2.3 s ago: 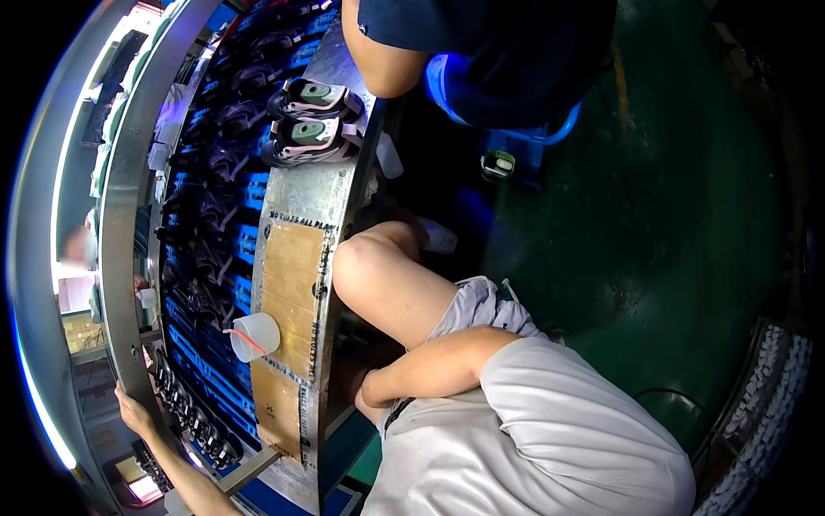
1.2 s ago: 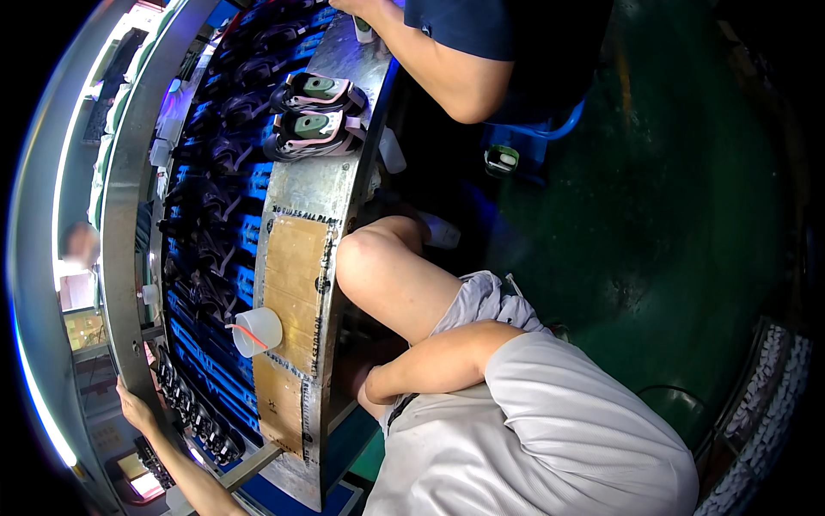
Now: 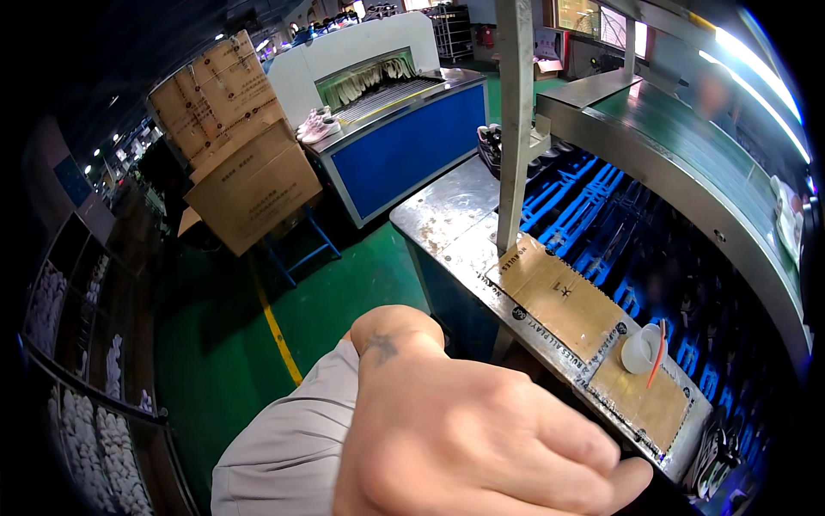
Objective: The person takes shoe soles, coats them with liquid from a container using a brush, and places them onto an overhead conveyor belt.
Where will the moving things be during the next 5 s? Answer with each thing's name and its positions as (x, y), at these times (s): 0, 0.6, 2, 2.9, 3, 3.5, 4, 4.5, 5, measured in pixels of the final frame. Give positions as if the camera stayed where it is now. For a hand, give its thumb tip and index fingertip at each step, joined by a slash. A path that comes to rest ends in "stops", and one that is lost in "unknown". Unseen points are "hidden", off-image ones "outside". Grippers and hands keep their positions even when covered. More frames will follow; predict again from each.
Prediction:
left hand: outside (521, 399)/(521, 379) (517, 394)/(500, 389) stops
right hand: (500, 444)/(502, 442) (516, 449)/(517, 449) (514, 434)/(514, 441) (515, 434)/(515, 440) (515, 434)/(514, 438) (508, 439)/(510, 441) stops

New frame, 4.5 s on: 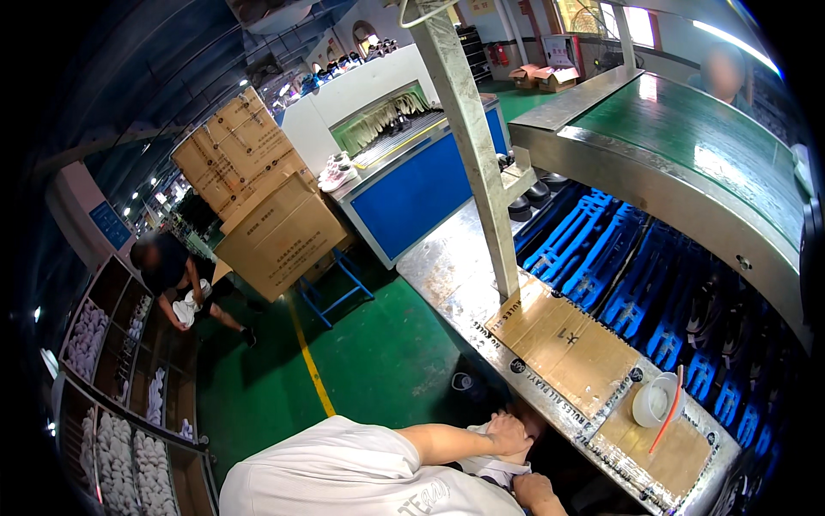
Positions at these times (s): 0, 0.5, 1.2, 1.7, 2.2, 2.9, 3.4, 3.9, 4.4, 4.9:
orange-handled brush: (669, 412) (669, 412) (669, 412) (669, 412) (669, 412) (669, 412) (683, 406) (694, 414) (649, 454) (641, 456)
white shoe sole with pink stripe: hidden hidden hidden hidden (512, 298) (528, 281) (526, 320) (541, 431) (529, 428) (555, 418)
left hand: (532, 440)/(512, 431) (529, 440)/(513, 433) (529, 441)/(513, 432) (532, 443)/(513, 435) (533, 439)/(520, 429) (529, 309)/(491, 266) (530, 317)/(537, 308) (550, 420)/(578, 429) (545, 389)/(576, 446) (561, 403)/(595, 426)
right hand: (519, 488)/(520, 489) (519, 490)/(519, 489) (517, 490)/(521, 489) (518, 493)/(522, 489) (523, 491)/(525, 487) (659, 466)/(685, 438) (677, 417)/(685, 407) (699, 417)/(697, 412) (661, 462)/(654, 454) (649, 467)/(647, 456)

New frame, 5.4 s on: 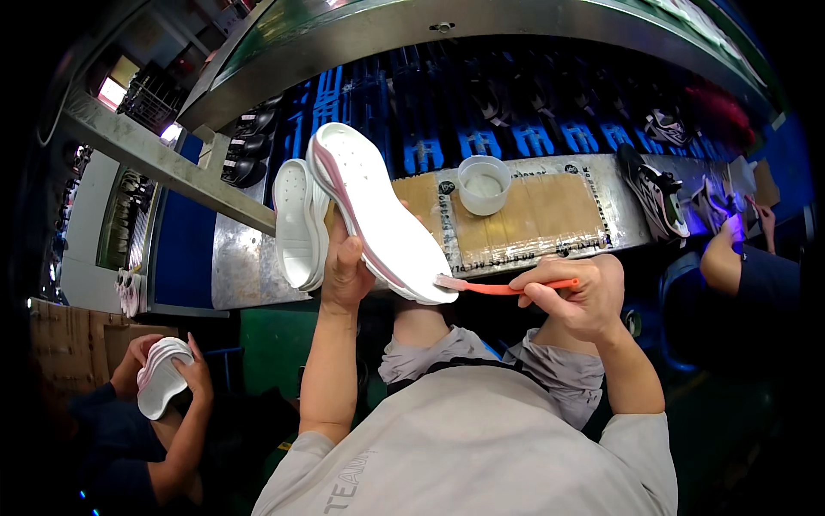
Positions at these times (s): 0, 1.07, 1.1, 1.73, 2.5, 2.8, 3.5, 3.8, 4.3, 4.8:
orange-handled brush: (505, 288) (545, 222) (546, 220) (559, 219) (551, 203) (514, 181) (465, 222) (486, 259) (483, 277) (494, 334)
white shoe sole with pink stripe: (380, 217) (428, 283) (429, 284) outside outside hidden hidden hidden hidden hidden
white shoe sole with pink stripe: (161, 379) (161, 379) (161, 379) (161, 379) (339, 217) (324, 236) (385, 249) (341, 234) (378, 292) (390, 265)
left hand: (358, 240)/(378, 186) (402, 285)/(432, 274) (404, 293)/(428, 282) outside (328, 230)/(320, 230) (303, 246)/(340, 222) (378, 282)/(404, 225) (359, 272)/(368, 204) (438, 291)/(394, 220) (401, 260)/(372, 206)
right hand: (528, 290)/(518, 288) (571, 219)/(554, 219) (572, 219)/(557, 218) (592, 223)/(579, 223) (566, 192)/(553, 195) (517, 174)/(519, 173) (487, 231)/(475, 224) (507, 264)/(498, 258) (509, 272)/(492, 273) (515, 334)/(498, 332)

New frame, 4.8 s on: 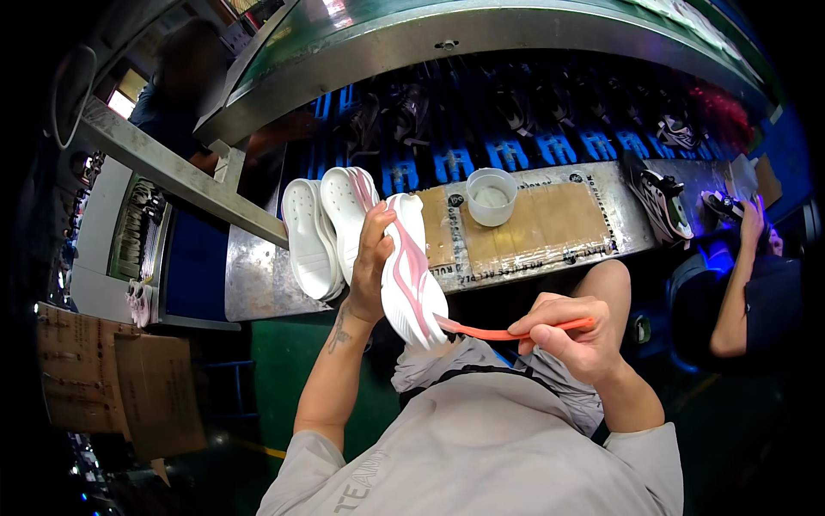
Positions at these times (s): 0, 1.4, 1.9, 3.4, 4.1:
orange-handled brush: (513, 333) (565, 246) (562, 249) (529, 193) (495, 246)
white shoe sole with pink stripe: (410, 272) (356, 12) outside hidden hidden
white shoe sole with pink stripe: (347, 217) (347, 217) (347, 217) (406, 302) (415, 272)
left hand: (418, 269)/(390, 216) (327, 25)/(346, 3) (276, 123)/(279, 122) (375, 297)/(428, 274) (378, 274)/(432, 246)
right hand: (533, 332)/(517, 330) (590, 250)/(578, 249) (587, 253)/(574, 251) (543, 194)/(531, 190) (520, 246)/(506, 243)

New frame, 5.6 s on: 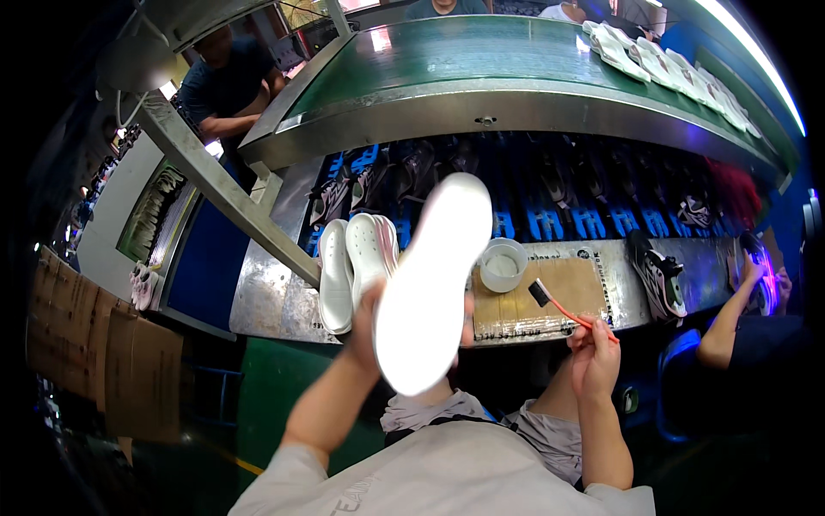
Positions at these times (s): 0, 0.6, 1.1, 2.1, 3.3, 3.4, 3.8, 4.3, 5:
orange-handled brush: (571, 313) (554, 328) (524, 261) (526, 276) (491, 350) (492, 354) (498, 382) (520, 316) (547, 323)
white shoe sole with pink stripe: (431, 284) (378, 38) (378, 38) hidden hidden hidden hidden hidden hidden
white shoe sole with pink stripe: (367, 258) (367, 258) (368, 277) (369, 302) (395, 339) (406, 341) (416, 324) (432, 311) (399, 21)
left hand: (378, 272)/(459, 267) (380, 203)/(376, 199) (362, 281)/(351, 277) (359, 321)/(392, 289) (447, 343)/(423, 278) (442, 328)/(427, 275) (441, 315)/(423, 270) (443, 324)/(431, 282) (372, 50)/(433, 44)
right hand: (599, 319)/(583, 318) (580, 331)/(564, 329) (531, 257)/(530, 257) (541, 275)/(533, 269) (518, 345)/(499, 348) (522, 352)/(501, 354) (522, 380)/(501, 380) (557, 308)/(528, 310) (574, 328)/(557, 324)

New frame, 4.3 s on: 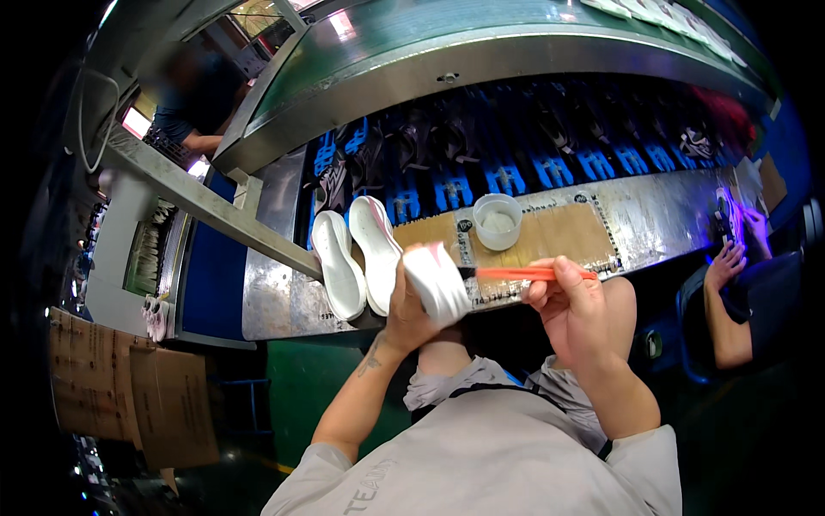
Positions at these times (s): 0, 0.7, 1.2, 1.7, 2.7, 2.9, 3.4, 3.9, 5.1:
orange-handled brush: (526, 273) (559, 276) (544, 258) (511, 213) (498, 248) (505, 241) (483, 298) (487, 304) (570, 251)
white shoe sole with pink stripe: (434, 283) outside (339, 20) (339, 20) hidden hidden hidden hidden hidden
white shoe sole with pink stripe: (338, 264) (338, 264) (338, 264) (326, 266) (428, 329) (415, 327) (388, 258) (370, 242) (328, 109)
left hand: (451, 294)/(428, 253) (323, 33)/(385, 13) (349, 251)/(329, 264) (325, 268)/(305, 265) (383, 304)/(450, 306) (366, 305)/(439, 311) (357, 275)/(403, 245) (396, 292)/(370, 228) (315, 118)/(334, 99)
right hand: (565, 259)/(533, 265) (588, 279)/(570, 276) (561, 254)/(549, 252) (511, 213)/(513, 212) (515, 246)/(505, 246) (521, 238)/(511, 239) (504, 300)/(494, 298) (501, 298)/(489, 304) (597, 252)/(581, 255)

